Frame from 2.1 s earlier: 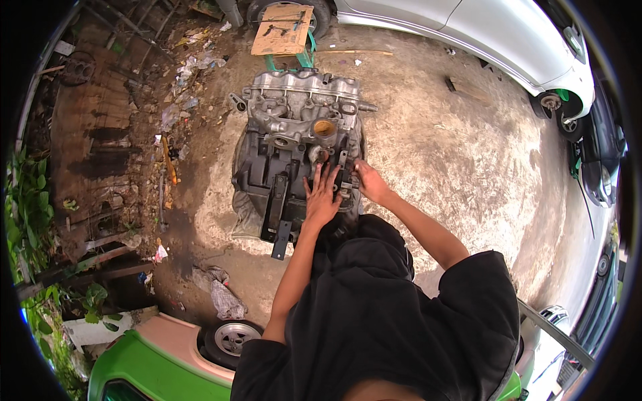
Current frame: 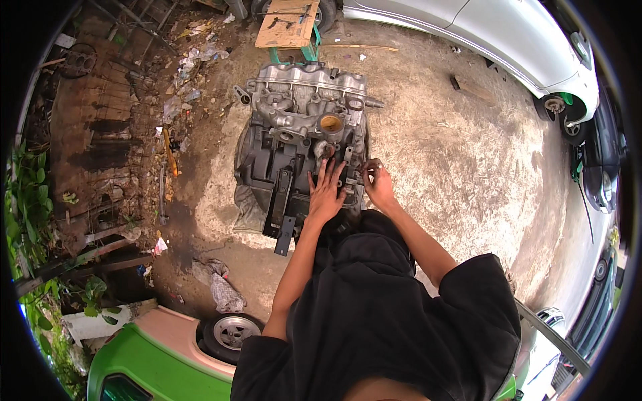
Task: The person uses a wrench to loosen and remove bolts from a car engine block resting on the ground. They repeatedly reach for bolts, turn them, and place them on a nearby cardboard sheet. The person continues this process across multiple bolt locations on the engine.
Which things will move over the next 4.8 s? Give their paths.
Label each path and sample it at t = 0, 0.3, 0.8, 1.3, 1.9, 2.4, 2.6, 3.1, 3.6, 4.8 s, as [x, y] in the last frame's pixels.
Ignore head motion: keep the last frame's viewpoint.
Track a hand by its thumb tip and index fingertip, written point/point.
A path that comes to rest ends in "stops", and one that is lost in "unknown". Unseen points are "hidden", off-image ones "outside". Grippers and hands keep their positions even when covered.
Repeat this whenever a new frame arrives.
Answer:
small metal wrench: [369, 169] [366, 171] [376, 161] [360, 173] [366, 171] [370, 163] [369, 169] [366, 170] [366, 149] [365, 168]
right hand: [366, 171]/[366, 168] [363, 173]/[363, 168] [367, 171]/[367, 164] [363, 180]/[358, 168] [370, 165]/[367, 163] [367, 167]/[367, 163] [365, 170]/[364, 167] [365, 171]/[365, 169] [360, 158]/[362, 148] [364, 173]/[364, 167]

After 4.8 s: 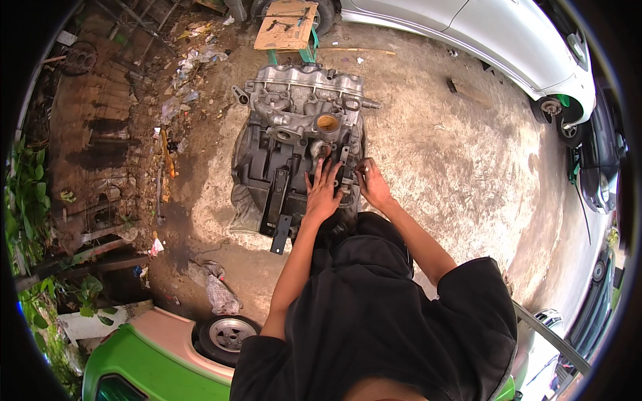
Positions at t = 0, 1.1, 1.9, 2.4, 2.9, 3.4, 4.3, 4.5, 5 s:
small metal wrench: [361, 168] [361, 163] [357, 164] [356, 157] [359, 145] [359, 147] [360, 131] [367, 123] [366, 160]
left hand: [340, 190]/[339, 162] [340, 191]/[339, 164] [341, 191]/[339, 163] [340, 190]/[339, 163] [331, 184]/[334, 161] [332, 165]/[334, 147] [330, 172]/[335, 157] stops
right hand: [360, 173]/[360, 167] [357, 171]/[358, 163] [352, 164]/[356, 161] [357, 156]/[353, 158] [366, 149]/[358, 142] [369, 141]/[357, 143] [368, 121]/[360, 127] [376, 111]/[369, 122] [381, 145]/[375, 161]

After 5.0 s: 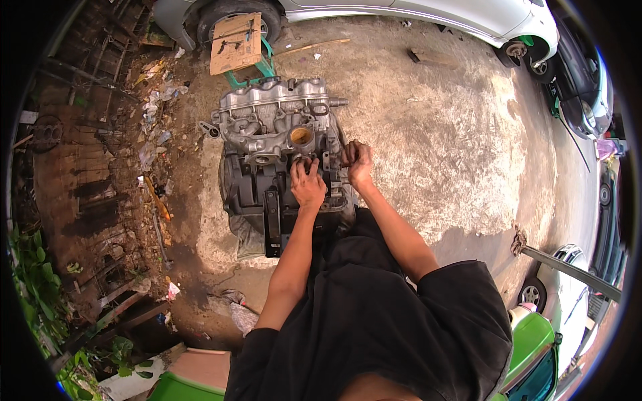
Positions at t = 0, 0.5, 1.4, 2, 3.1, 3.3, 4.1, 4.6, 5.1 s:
small metal wrench: [348, 158] [343, 159] [337, 136] [339, 136] [343, 126] [340, 126] [344, 127] [333, 121] [334, 121]
right hand: [359, 140]/[357, 157] [353, 143]/[349, 160] [341, 122]/[339, 135] [345, 122]/[340, 128] [348, 119]/[345, 131] [345, 120]/[343, 131] [351, 126]/[348, 131] [335, 113]/[333, 123] [335, 115]/[334, 123]

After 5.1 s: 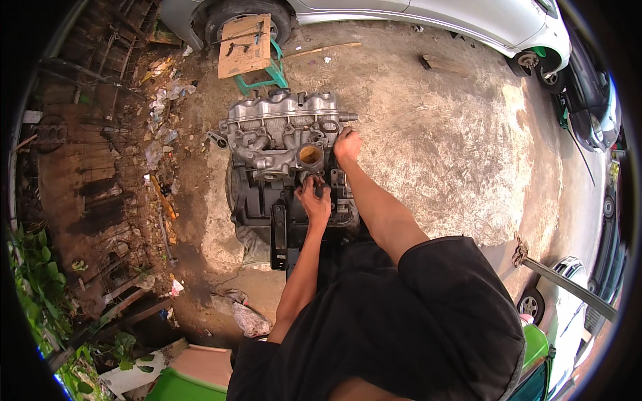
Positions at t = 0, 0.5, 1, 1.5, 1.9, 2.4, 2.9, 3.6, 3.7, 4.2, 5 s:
small metal wrench: [343, 133] [343, 133] [346, 144] [362, 140] [369, 165] [406, 194] [411, 76] [379, 36] [371, 31] [314, 2] [254, 42]
left hand: [326, 187]/[319, 184] [326, 186]/[320, 183] [324, 179]/[317, 175] [326, 187]/[312, 171] [328, 197]/[308, 181] [375, 229]/[357, 218] [376, 146]/[362, 134] [349, 73]/[337, 72] [339, 60]/[326, 60] [293, 34]/[280, 39] [256, 56]/[249, 57]
right hand: [344, 127]/[342, 136] [348, 126]/[347, 135] [345, 134]/[344, 143] [368, 125]/[362, 134] [367, 158]/[364, 161] [401, 183]/[397, 187] [429, 84]/[425, 82] [378, 35]/[380, 42] [368, 28]/[374, 37] outside/[319, 5] [253, 41]/[263, 42]

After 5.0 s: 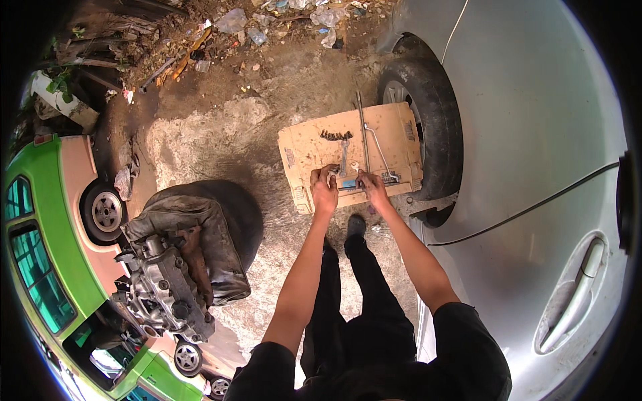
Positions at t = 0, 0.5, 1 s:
small metal wrench: [359, 171] [360, 169] [351, 185]
left hand: [333, 178]/[331, 165] [334, 180]/[332, 165] [323, 193]/[322, 184]
right hand: [360, 171]/[359, 186] [359, 166]/[360, 180] [351, 182]/[352, 197]

